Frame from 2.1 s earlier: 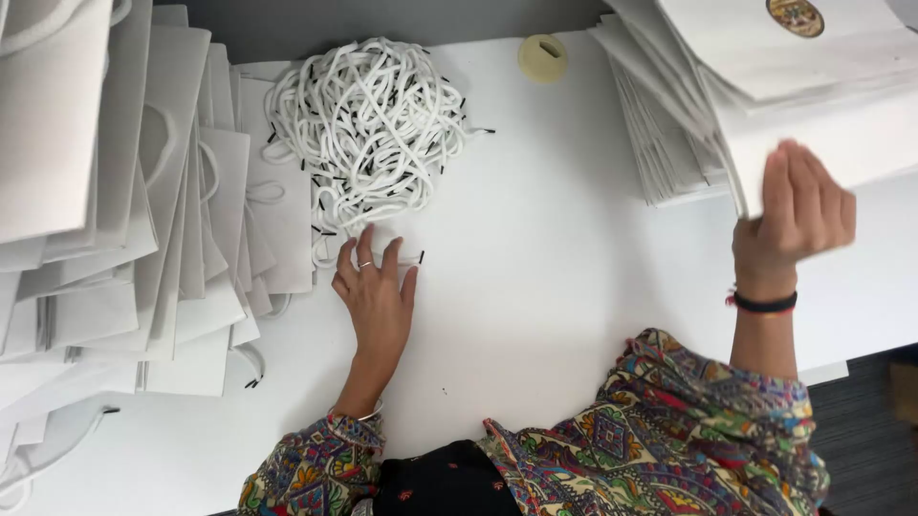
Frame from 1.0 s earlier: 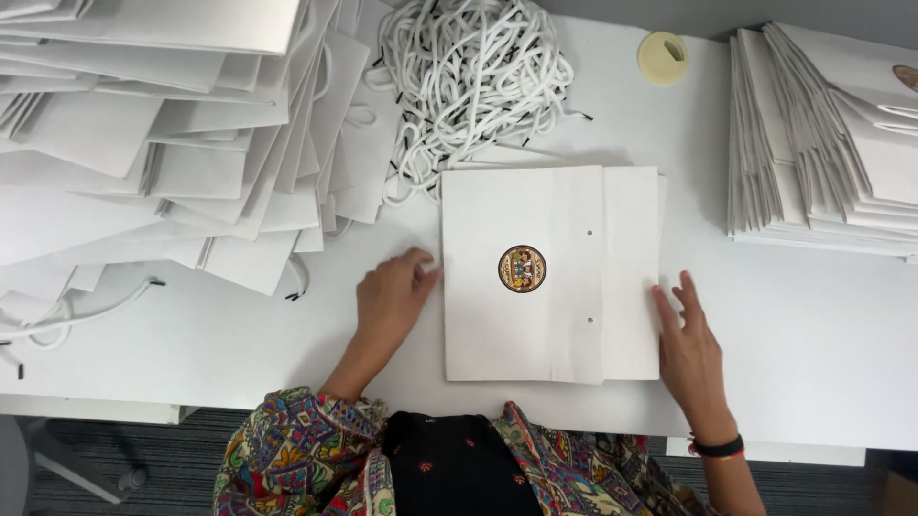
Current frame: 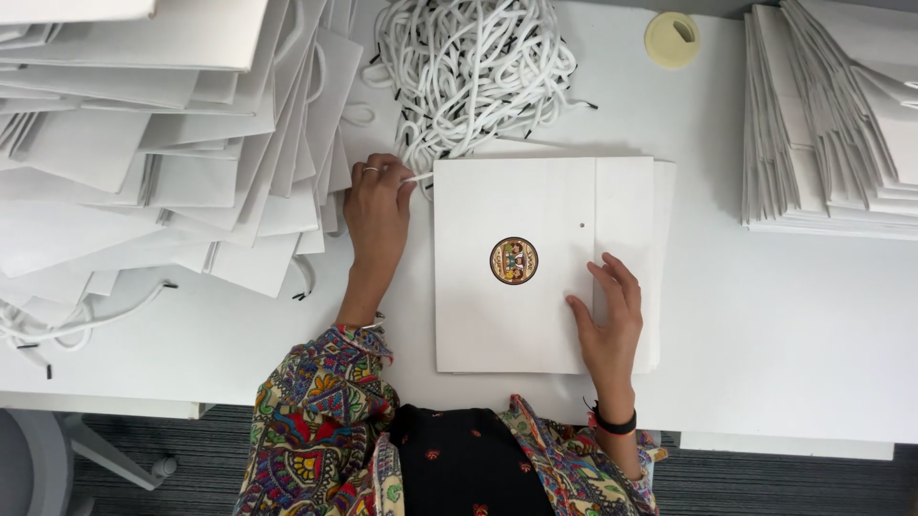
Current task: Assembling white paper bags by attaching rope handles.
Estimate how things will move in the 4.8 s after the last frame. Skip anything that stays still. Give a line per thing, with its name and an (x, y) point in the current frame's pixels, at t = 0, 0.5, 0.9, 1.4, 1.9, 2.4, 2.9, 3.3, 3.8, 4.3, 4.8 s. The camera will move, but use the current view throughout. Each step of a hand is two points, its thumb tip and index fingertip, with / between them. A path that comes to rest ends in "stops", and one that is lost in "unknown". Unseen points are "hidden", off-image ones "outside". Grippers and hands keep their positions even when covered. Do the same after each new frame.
white paper bag with round logo: (536, 265) (536, 265) (533, 275) (522, 275) (511, 277) (496, 275) (491, 279) (490, 284) (487, 285) (467, 276) (468, 245)
white rope handle with black tips: (416, 178) (408, 227) (500, 310) (481, 307) (483, 306) (473, 273) (460, 280) (458, 282) (460, 290) (448, 278) (428, 256)
left hand: (410, 185)/(406, 180) (401, 213)/(418, 197) (541, 297)/(540, 295) (530, 300)/(541, 274) (550, 298)/(547, 279) (512, 249)/(506, 248) (506, 253)/(507, 240) (506, 254)/(504, 245) (509, 264)/(507, 262) (504, 250)/(501, 243) (395, 281)/(404, 266)
right hand: (569, 298)/(587, 267) (570, 302)/(590, 268) (549, 303)/(572, 267) (549, 288)/(566, 256) (573, 258)/(564, 244) (557, 249)/(548, 230) (542, 255)/(536, 236) (534, 267)/(528, 246) (528, 269)/(525, 252) (516, 249)/(508, 237) (507, 204)/(502, 201)

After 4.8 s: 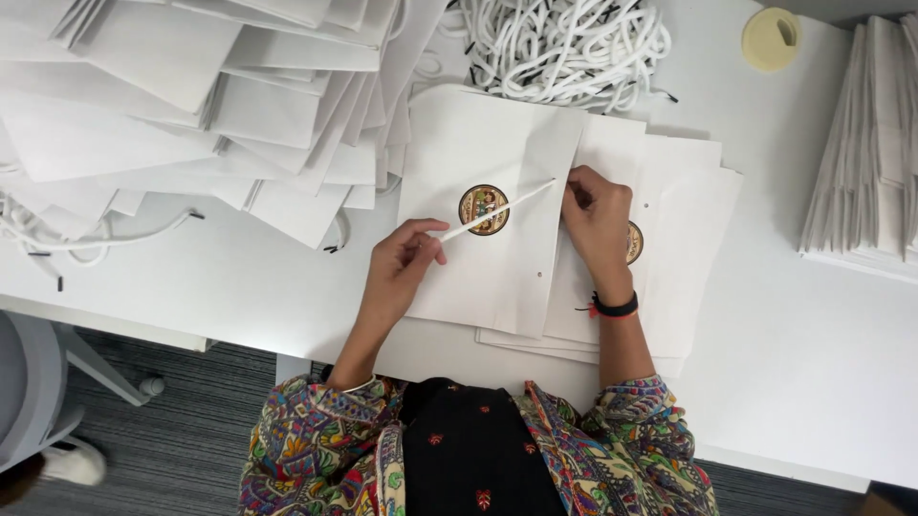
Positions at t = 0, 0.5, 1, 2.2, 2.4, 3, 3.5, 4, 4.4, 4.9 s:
white paper bag with round logo: (511, 219) (509, 220) (509, 220) (509, 220) (515, 220) (499, 223) (492, 223) (485, 222) stops
white rope handle with black tips: (473, 222) (424, 211) (396, 229) (427, 229) (442, 227) (429, 231) (426, 229) (425, 228) (431, 228) (432, 240)
left hand: (436, 242)/(447, 228) (401, 232)/(427, 200) (406, 246)/(439, 230) (504, 263)/(510, 253) (522, 269)/(527, 259) (514, 286)/(508, 282) (507, 286)/(500, 279) (508, 282)/(500, 279) (505, 285)/(496, 279) (474, 273)/(468, 268)
right hand: (564, 184)/(558, 180) (471, 283)/(472, 247) (460, 286)/(461, 273) (581, 254)/(583, 249) (571, 263)/(568, 258) (543, 272)/(541, 260) (533, 271)/(529, 258) (522, 288)/(517, 265) (521, 292)/(518, 279) (536, 288)/(534, 285)

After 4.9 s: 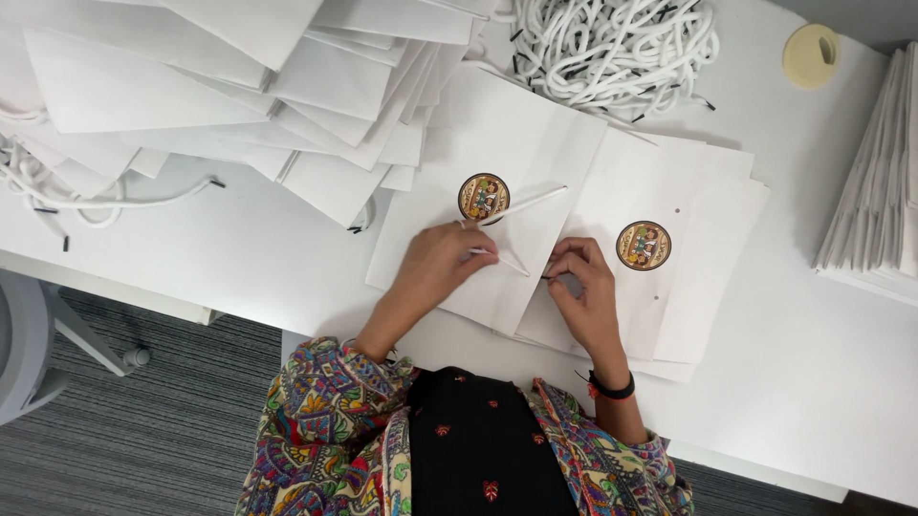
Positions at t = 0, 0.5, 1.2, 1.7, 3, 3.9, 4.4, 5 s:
white paper bag with round logo: (509, 211) (507, 209) (499, 213) (510, 213) (565, 235) (552, 237) (561, 236) (580, 237)
white rope handle with black tips: (485, 222) (465, 203) (465, 203) (465, 203) (595, 186) (570, 198) (583, 215) (606, 213)
white rope handle with black tips: hidden hidden hidden hidden hidden (569, 125) (751, 232) (646, 261)
left hand: (495, 263)/(489, 257) (552, 290)/(552, 217) (512, 220)/(519, 170) (513, 214)/(510, 172) (542, 238)/(567, 225) (558, 239)/(563, 194) (564, 266)/(573, 222) (559, 302)/(570, 256)
right hand: (553, 283)/(551, 280) (560, 261)/(566, 216) (526, 241)/(516, 195) (514, 218)/(535, 174) (616, 121)/(609, 80) (589, 119)/(577, 103) (791, 197)/(781, 194) (654, 289)/(665, 260)

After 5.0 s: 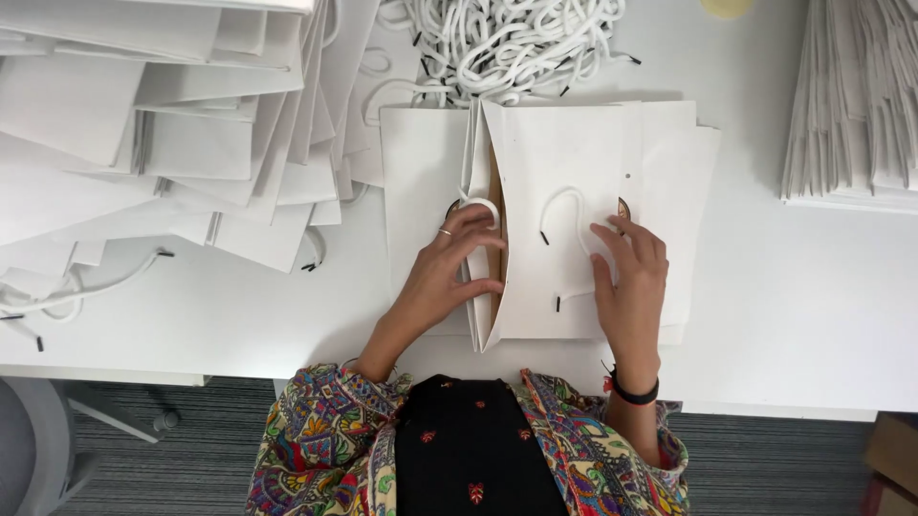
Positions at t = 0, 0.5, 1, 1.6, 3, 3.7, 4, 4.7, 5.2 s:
white rope handle with black tips: (480, 204) (488, 199) (485, 200) (483, 201) (469, 207) (463, 211) (464, 212) (470, 227) (484, 220)
white rope handle with black tips: (581, 229) (568, 213) (531, 254) (525, 255) (523, 253) (519, 255) (519, 256) (531, 259) (544, 277)
left hand: (504, 291)/(504, 244) (511, 292)/(499, 281) (508, 293)/(499, 279) (506, 293)/(496, 278) (504, 292)/(495, 277) (502, 293)/(491, 278) (502, 292)/(491, 278) (498, 279)/(490, 268) (490, 232)/(488, 196)
right hand: (596, 254)/(598, 224) (556, 241)/(556, 235) (524, 267)/(536, 259) (523, 279)/(543, 260) (525, 271)/(545, 259) (523, 272)/(541, 262) (515, 279)/(523, 263) (533, 325)/(516, 317) (564, 359)/(545, 348)

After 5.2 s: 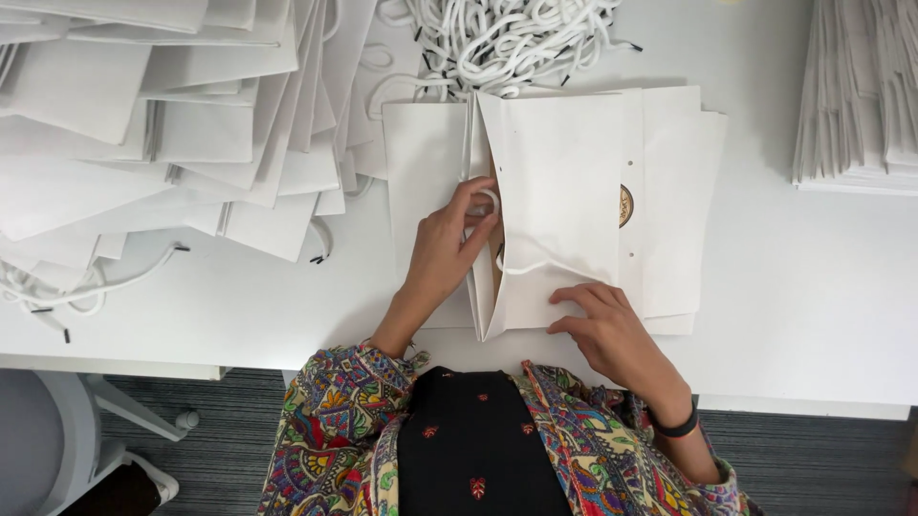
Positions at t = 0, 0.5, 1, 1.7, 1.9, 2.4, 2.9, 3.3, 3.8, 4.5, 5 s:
white paper bag with round logo: (502, 215) (502, 218) (499, 223) (503, 222) (507, 219) (501, 225) (496, 233) (547, 211) (650, 106) (566, 226) (467, 296)
white rope handle with black tips: (488, 198) (486, 203) (485, 209) (495, 221) (498, 224) (505, 233) (281, 274) stops
white rope handle with black tips: (552, 264) (541, 279) (506, 230) (512, 238) (560, 211) (627, 220) (371, 260) stops
left hand: (496, 217)/(494, 182) (483, 198)/(483, 170) (477, 194)/(481, 169) (478, 187)/(479, 182) (484, 200)/(480, 207) (504, 245)/(501, 239) (518, 273)/(516, 216) (476, 281)/(446, 237) (533, 339)/(495, 268) (308, 355)/(259, 330) (445, 351)/(420, 301)
right hand: (572, 346)/(553, 334) (582, 340)/(578, 331) (528, 165)/(518, 153) (501, 185)/(490, 166) (557, 184)/(554, 162) (633, 220)/(635, 206) (584, 264)/(614, 217) (645, 255)/(649, 220) (594, 290)/(654, 233) (682, 267)/(682, 273) (573, 293)/(560, 274)

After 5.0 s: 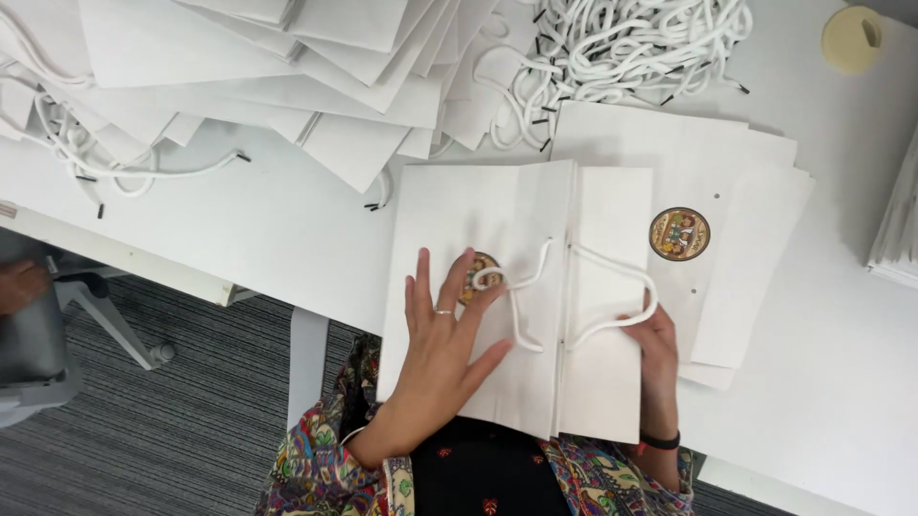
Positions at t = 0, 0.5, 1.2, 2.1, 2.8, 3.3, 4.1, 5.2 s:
white paper bag with round logo: (519, 298) (346, 239) stops
white paper bag with round logo: (664, 234) (664, 234) (651, 242) (607, 232) (607, 232) (607, 232) (607, 232) (587, 236)
white rope handle with black tips: hidden hidden hidden (620, 104) (613, 108) (597, 199) (575, 291) (566, 271)
left hand: (508, 343)/(499, 286) (465, 342)/(458, 255) (502, 276)/(480, 221) (644, 215)/(649, 204) (592, 153)/(596, 146) (607, 173)/(611, 158) (586, 151)/(621, 143) (636, 203)/(634, 195)
right hand: (626, 323)/(617, 302) (454, 289)/(453, 256) (695, 251)/(735, 220) (636, 128)/(624, 114) (618, 139)/(607, 118) (595, 263)/(590, 268) (598, 222)/(602, 204) (662, 213)/(659, 196)

